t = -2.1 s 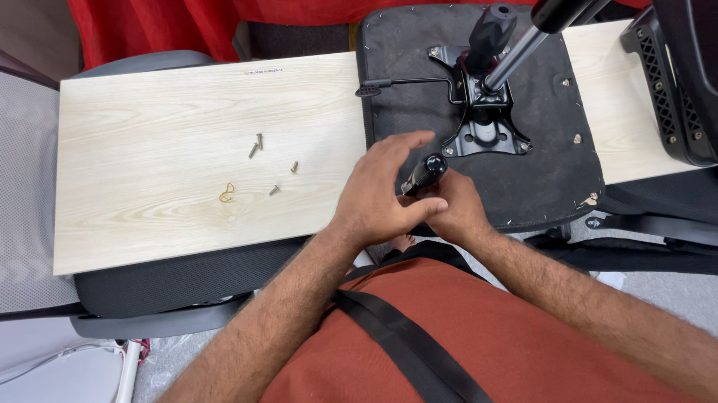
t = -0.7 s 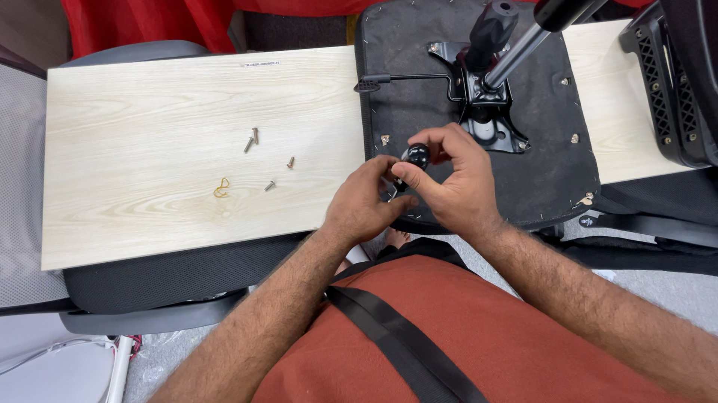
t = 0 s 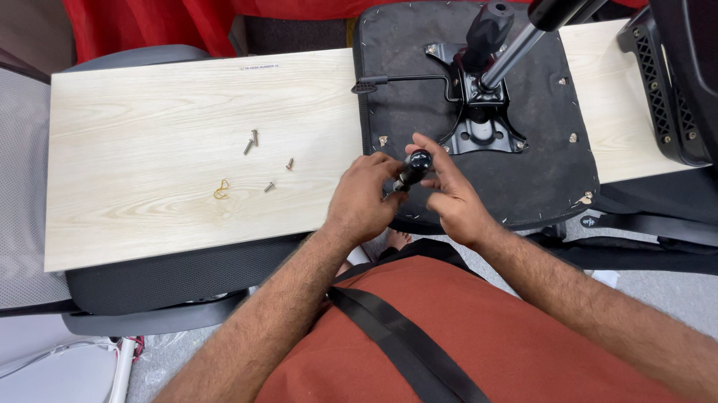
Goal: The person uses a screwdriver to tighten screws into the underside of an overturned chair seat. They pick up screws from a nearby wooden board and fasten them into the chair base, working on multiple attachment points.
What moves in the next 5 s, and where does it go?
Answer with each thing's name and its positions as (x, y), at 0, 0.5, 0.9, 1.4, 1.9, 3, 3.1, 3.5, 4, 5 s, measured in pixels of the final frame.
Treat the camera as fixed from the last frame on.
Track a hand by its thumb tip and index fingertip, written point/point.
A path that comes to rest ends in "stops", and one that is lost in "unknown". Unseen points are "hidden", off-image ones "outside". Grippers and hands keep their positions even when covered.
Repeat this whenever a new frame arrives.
black-handled screwdriver: (411, 174) (413, 176) (412, 199) (382, 165) (411, 166) (399, 172) (398, 174) (410, 187) (402, 165) (411, 176)
left hand: (402, 197)/(401, 171) (406, 198)/(408, 152) (432, 217)/(417, 183) (384, 175)/(399, 145) (414, 199)/(405, 157) (389, 192)/(401, 160) (389, 192)/(404, 160) (423, 209)/(403, 177) (399, 186)/(394, 155) (436, 190)/(407, 165)
right hand: (429, 199)/(415, 137) (402, 199)/(397, 181) (399, 204)/(406, 194) (398, 194)/(403, 120) (393, 169)/(410, 141) (406, 198)/(391, 178) (400, 200)/(392, 185) (401, 205)/(405, 190) (408, 192)/(411, 125) (390, 187)/(409, 165)

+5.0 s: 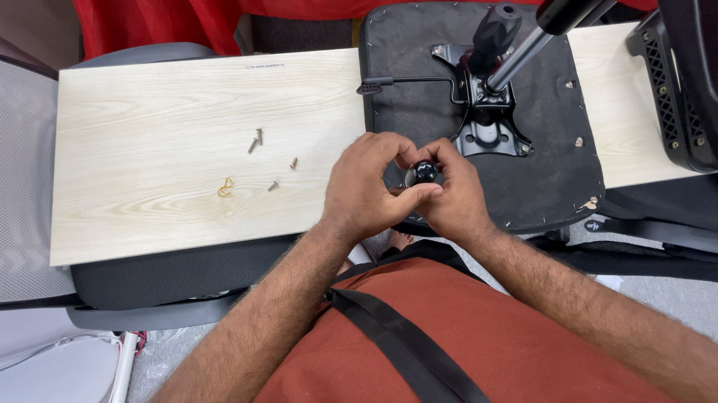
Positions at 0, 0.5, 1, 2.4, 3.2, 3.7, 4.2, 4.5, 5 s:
black-handled screwdriver: (418, 176) (412, 166) (422, 161) (428, 168) (429, 175) (426, 170) (430, 178) (423, 181) (423, 180)
left hand: (443, 191)/(415, 165) (419, 173)/(427, 141) (433, 166)/(427, 145) (438, 185)/(423, 159) (456, 188)/(449, 158) (447, 178)/(446, 156) (454, 185)/(454, 160) (450, 201)/(452, 166) (448, 199)/(430, 165)
right hand: (397, 186)/(416, 165) (402, 194)/(400, 175) (403, 198)/(417, 153) (405, 218)/(406, 169) (414, 187)/(416, 186) (412, 197)/(408, 184) (414, 197)/(415, 191) (416, 194)/(419, 192) (439, 188)/(429, 147)

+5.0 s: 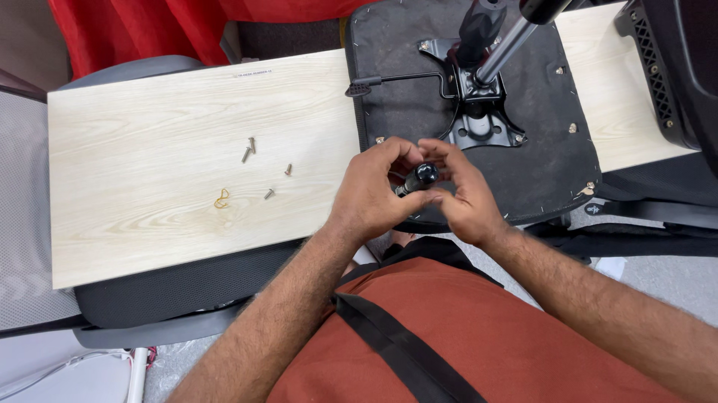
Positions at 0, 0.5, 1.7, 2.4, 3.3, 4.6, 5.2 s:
black-handled screwdriver: (415, 180) (419, 163) (411, 163) (413, 170) (423, 174) (414, 167) (414, 166)
left hand: (441, 198)/(421, 165) (424, 177)/(421, 146) (437, 171)/(420, 150) (445, 184)/(435, 150) (443, 176)/(443, 153) (434, 170)/(434, 139) (419, 167)/(434, 143)
right hand: (432, 187)/(420, 146) (419, 165)/(410, 127) (404, 188)/(396, 171) (408, 189)/(414, 184) (406, 193)/(413, 186) (400, 195)/(399, 188) (402, 190)/(403, 181)

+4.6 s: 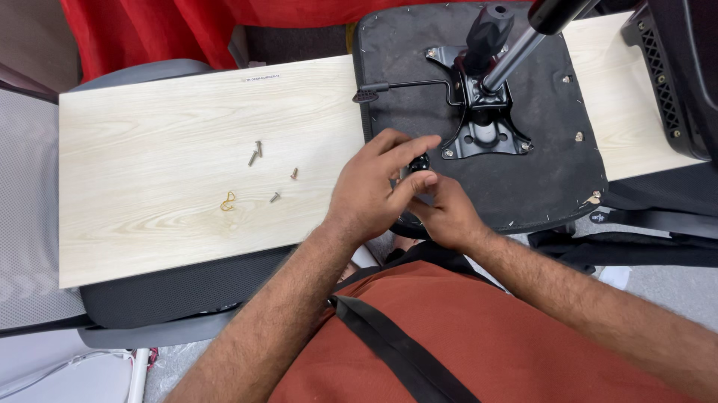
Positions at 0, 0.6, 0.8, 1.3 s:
black-handled screwdriver: (416, 170) (416, 169) (425, 178) (318, 165)
left hand: (436, 174)/(436, 142) (421, 170)/(436, 146) (422, 178)/(444, 149) (271, 141)/(269, 141)
right hand: (403, 198)/(402, 192) (405, 193)/(406, 185) (404, 195)/(410, 188) (408, 203)/(417, 174)

